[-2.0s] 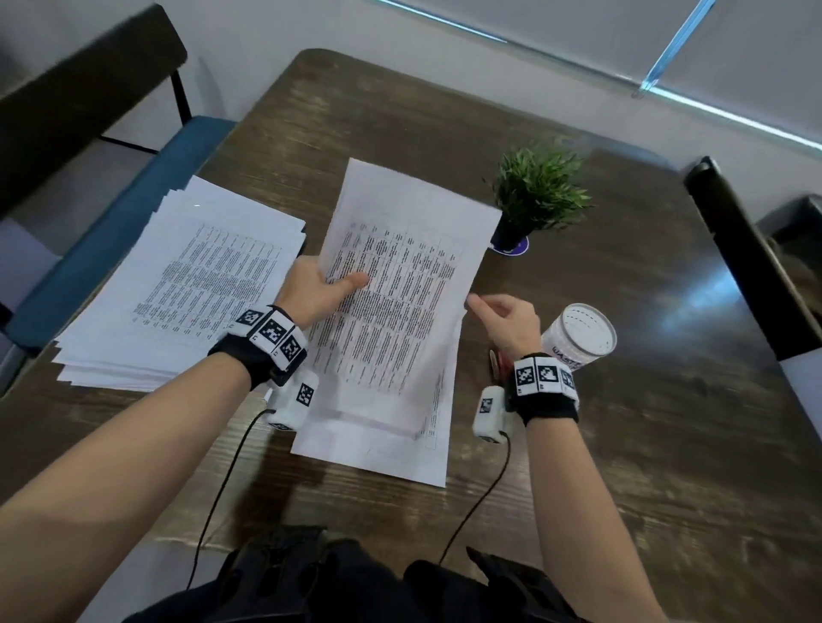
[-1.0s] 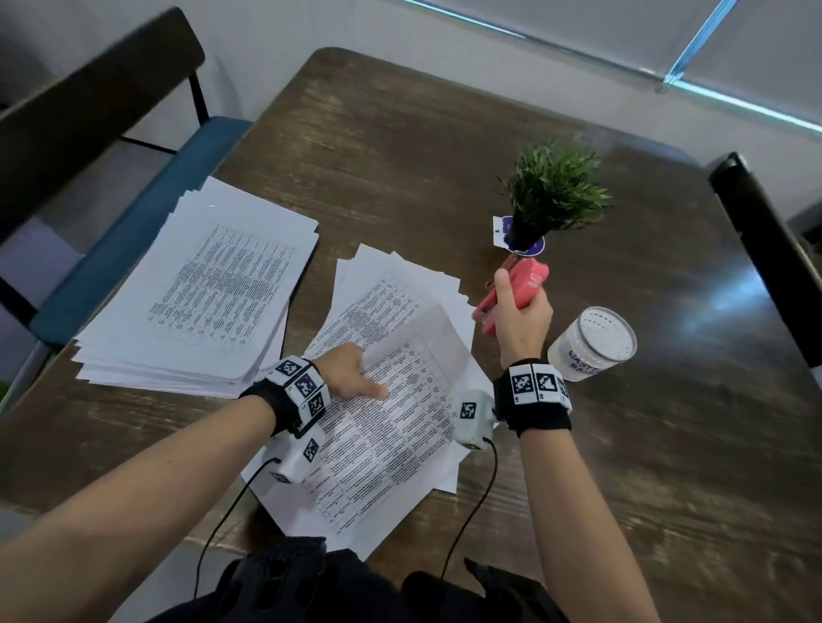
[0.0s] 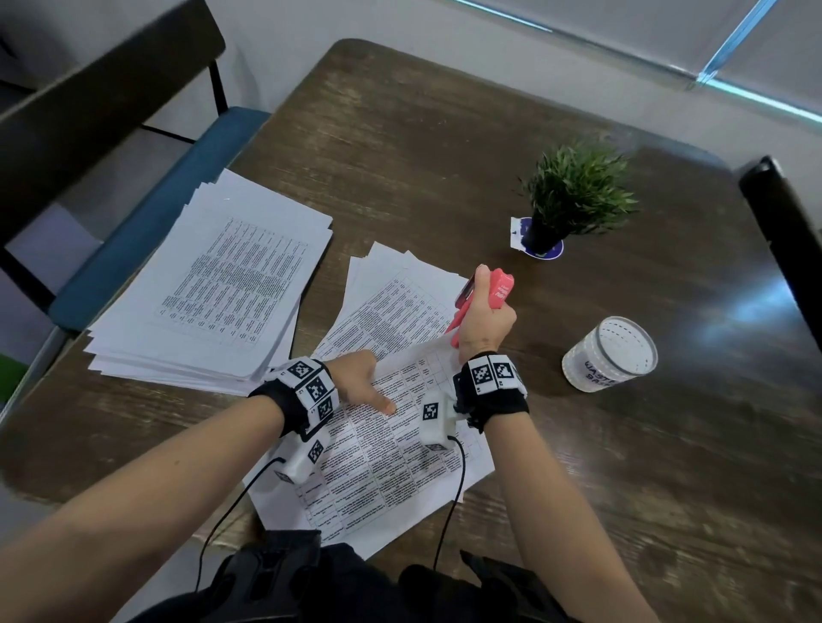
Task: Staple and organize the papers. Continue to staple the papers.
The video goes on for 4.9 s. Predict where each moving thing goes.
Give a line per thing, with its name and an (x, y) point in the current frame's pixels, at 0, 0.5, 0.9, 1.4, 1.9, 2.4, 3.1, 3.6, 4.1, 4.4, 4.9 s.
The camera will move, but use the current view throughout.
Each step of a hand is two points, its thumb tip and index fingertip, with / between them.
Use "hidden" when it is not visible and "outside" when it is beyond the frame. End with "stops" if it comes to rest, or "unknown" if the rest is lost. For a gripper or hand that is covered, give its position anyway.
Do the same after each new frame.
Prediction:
red stapler: (483, 301) (486, 331) (464, 340) (432, 353) (432, 353) (432, 353) (432, 353) (435, 350) (432, 352) (430, 359) (394, 390)
set of printed sheets: (379, 443) (368, 393) (366, 329) (359, 285) (230, 260) (209, 278) stops
set of printed sheets: hidden hidden hidden hidden (345, 362) (345, 362) (345, 362) (345, 362) (345, 362) (369, 393) (381, 466)
loose pile of printed papers: (392, 321) (392, 321) (392, 321) (392, 321) (392, 321) (392, 321) (392, 321) (392, 321) (392, 321) (389, 406) (400, 472)
left hand: (397, 412)/(377, 401) (358, 349)/(339, 345) (332, 286)/(330, 289) (303, 313)/(295, 311) (166, 291)/(171, 294) (137, 323)/(133, 288) (368, 352)/(332, 313) (369, 354)/(331, 322) (365, 357)/(341, 334) (358, 366)/(336, 340) (359, 450)/(334, 404)
right hand: (479, 268)/(464, 297) (484, 309)/(499, 326) (462, 294)/(451, 311) (408, 304)/(411, 300) (380, 321)/(385, 316) (358, 354)/(372, 328) (411, 353)/(422, 334) (440, 376)/(465, 350) (440, 374)/(461, 349) (446, 368)/(461, 356) (418, 392)/(429, 383)

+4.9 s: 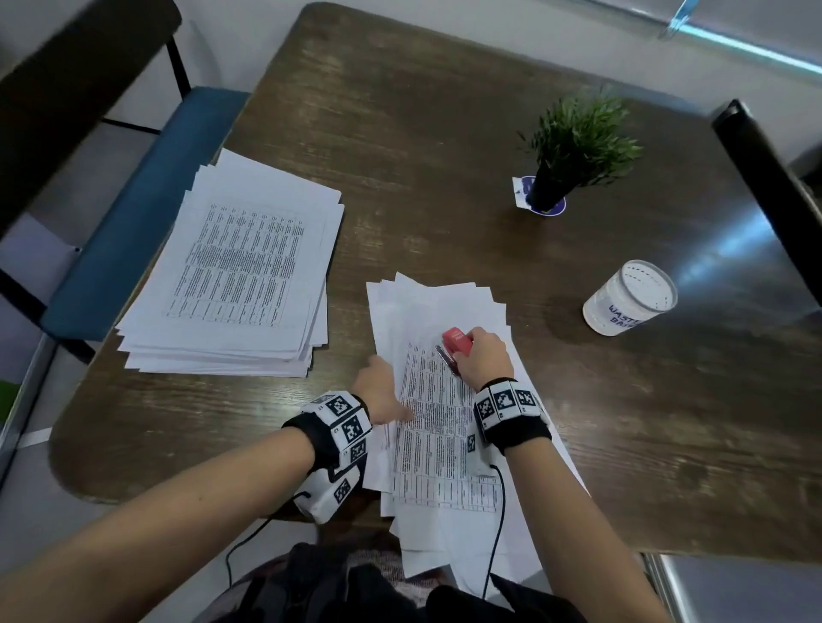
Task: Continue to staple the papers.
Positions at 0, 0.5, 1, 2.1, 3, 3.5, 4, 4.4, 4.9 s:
red stapler: (459, 347) (429, 330) (420, 323) (408, 302) (400, 324) (396, 323) (395, 320) (392, 317) (384, 297)
left hand: (413, 415)/(378, 375) (409, 369)/(391, 318) (409, 370)/(389, 320) (410, 370)/(387, 319) (381, 336)/(361, 319) (380, 336)/(362, 331) (383, 333)/(361, 324) (383, 334)/(361, 326) (382, 336)/(360, 333)
right hand: (457, 353)/(465, 344) (420, 328)/(440, 324) (416, 325)/(432, 322) (406, 303)/(421, 297) (395, 328)/(408, 321) (390, 325)/(407, 319) (393, 324)/(405, 318) (386, 319)/(398, 311) (378, 297)/(393, 289)

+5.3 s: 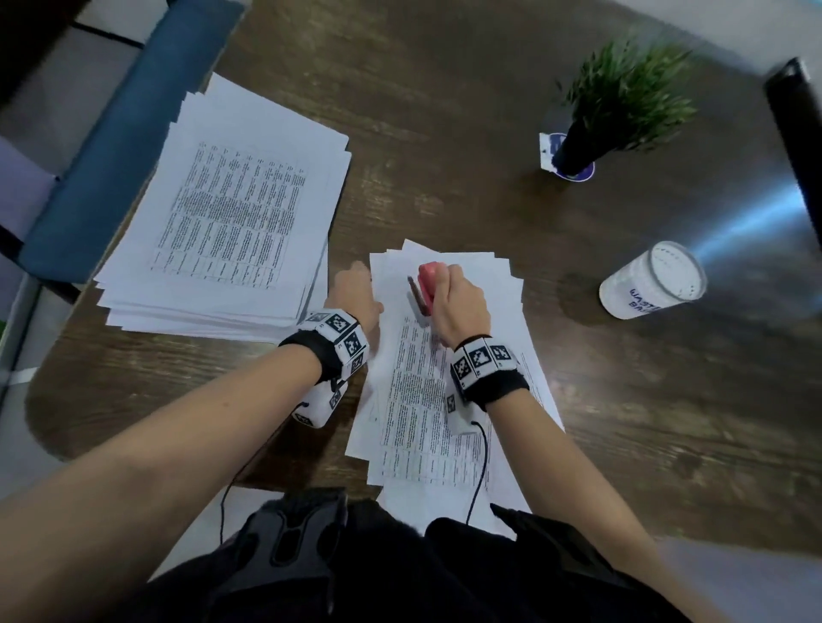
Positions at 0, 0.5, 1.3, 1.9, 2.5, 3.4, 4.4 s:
red stapler: (430, 285) (464, 309) (459, 338) (506, 350) (493, 359) stops
left hand: (381, 306)/(365, 280) (468, 345)/(453, 321) (451, 361)/(451, 363) (480, 320)/(478, 323) (673, 281)/(668, 278) (626, 258)/(620, 265) (464, 359)/(423, 322)
right hand: (441, 265)/(438, 285) (499, 290)/(480, 313) (479, 320)/(482, 354) (548, 331)/(543, 370) (590, 388)/(613, 368) (557, 349)/(551, 357) (507, 373)/(530, 357)

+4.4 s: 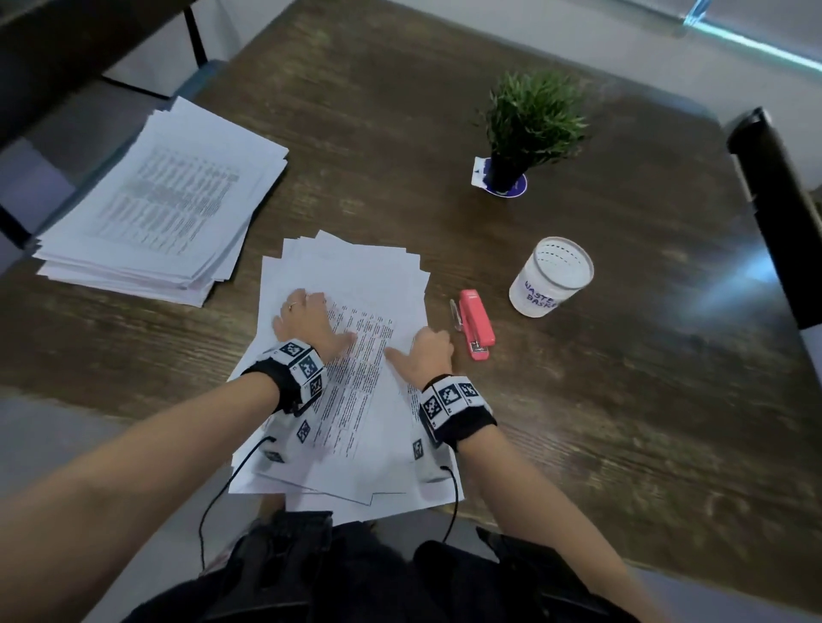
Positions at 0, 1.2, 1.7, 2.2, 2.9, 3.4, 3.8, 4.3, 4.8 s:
set of printed sheets: (349, 379) (415, 337) (401, 367) (423, 303) (449, 333) (435, 340) (402, 364) (406, 319) (431, 281)
left hand: (353, 334)/(320, 299) (330, 311)/(323, 306) (348, 305)/(346, 298) (376, 302)/(368, 272) (323, 370)/(258, 321) (316, 343)/(317, 341) (355, 350)/(344, 336) (358, 317)/(349, 302) (338, 274)/(330, 250)
right hand: (389, 348)/(422, 340) (476, 329)/(469, 339) (455, 346)/(454, 336) (452, 335)/(467, 327) (510, 366)/(507, 371) (496, 369)/(492, 372) (460, 385)/(463, 370) (442, 350)/(456, 344) (464, 307)/(484, 288)

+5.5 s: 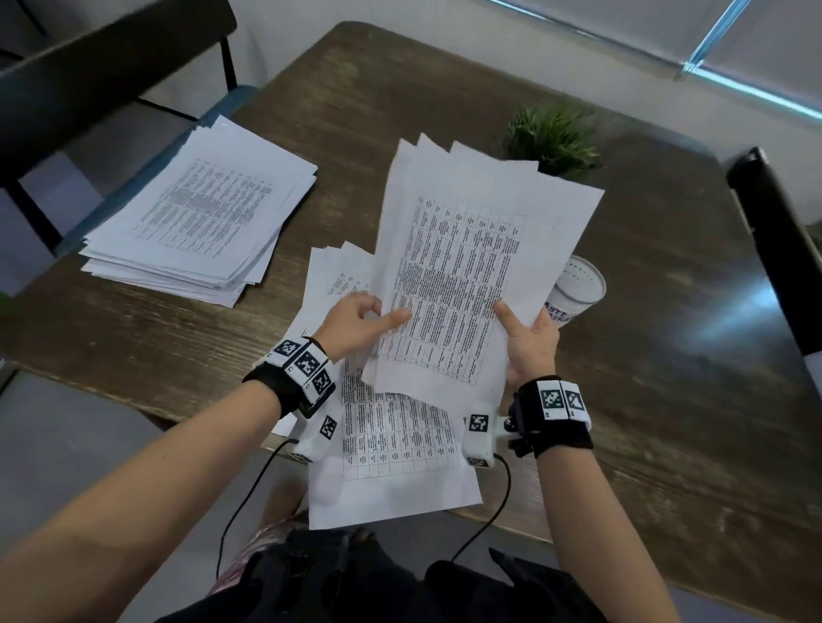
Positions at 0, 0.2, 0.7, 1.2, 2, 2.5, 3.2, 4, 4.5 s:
set of printed sheets: (459, 280) (444, 281) (433, 323) (498, 198) (418, 331) (403, 309) (433, 272) (424, 253) (431, 273)
left hand: (413, 311)/(388, 321) (400, 326)/(388, 326) (355, 340)/(329, 319) (341, 378)/(358, 337) (354, 378)/(366, 339) (360, 331)/(337, 291) (411, 227)/(398, 218) (392, 207)/(392, 212) (411, 250)/(404, 267)
right hand: (492, 306)/(507, 294) (492, 297)/(501, 297) (511, 286)/(517, 273) (528, 225)/(534, 214) (466, 338)/(474, 322) (442, 320)/(455, 315) (472, 247)/(487, 236) (474, 242)/(491, 227) (452, 189)/(518, 92)

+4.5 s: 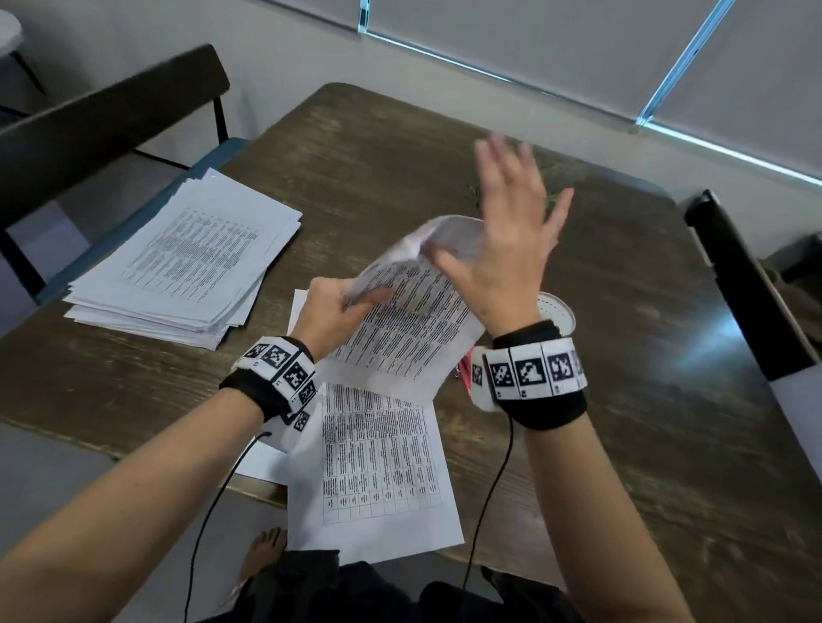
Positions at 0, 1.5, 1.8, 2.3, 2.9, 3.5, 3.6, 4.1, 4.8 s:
red stapler: (465, 370) (465, 370) (465, 370) (465, 370) (469, 352) (500, 272) (492, 279) (485, 279) (454, 340)
set of printed sheets: (405, 315) (398, 358) (400, 352) (363, 338) (350, 360) (378, 371) (376, 374) (378, 380) (322, 347)
left hand: (387, 293)/(380, 308) (416, 292)/(404, 263) (413, 256)/(413, 263) (381, 252)/(381, 257) (377, 273)/(376, 276) (423, 299)/(422, 305) (427, 301)/(426, 306) (432, 309)/(432, 317) (328, 259)/(335, 266)
right hand: (419, 239)/(473, 158) (457, 283)/(449, 281) (450, 259)/(443, 250) (481, 270)/(467, 269) (465, 361)/(486, 359) (490, 249)/(487, 255) (484, 253)/(475, 264) (487, 244)/(466, 269) (442, 332)/(460, 347)

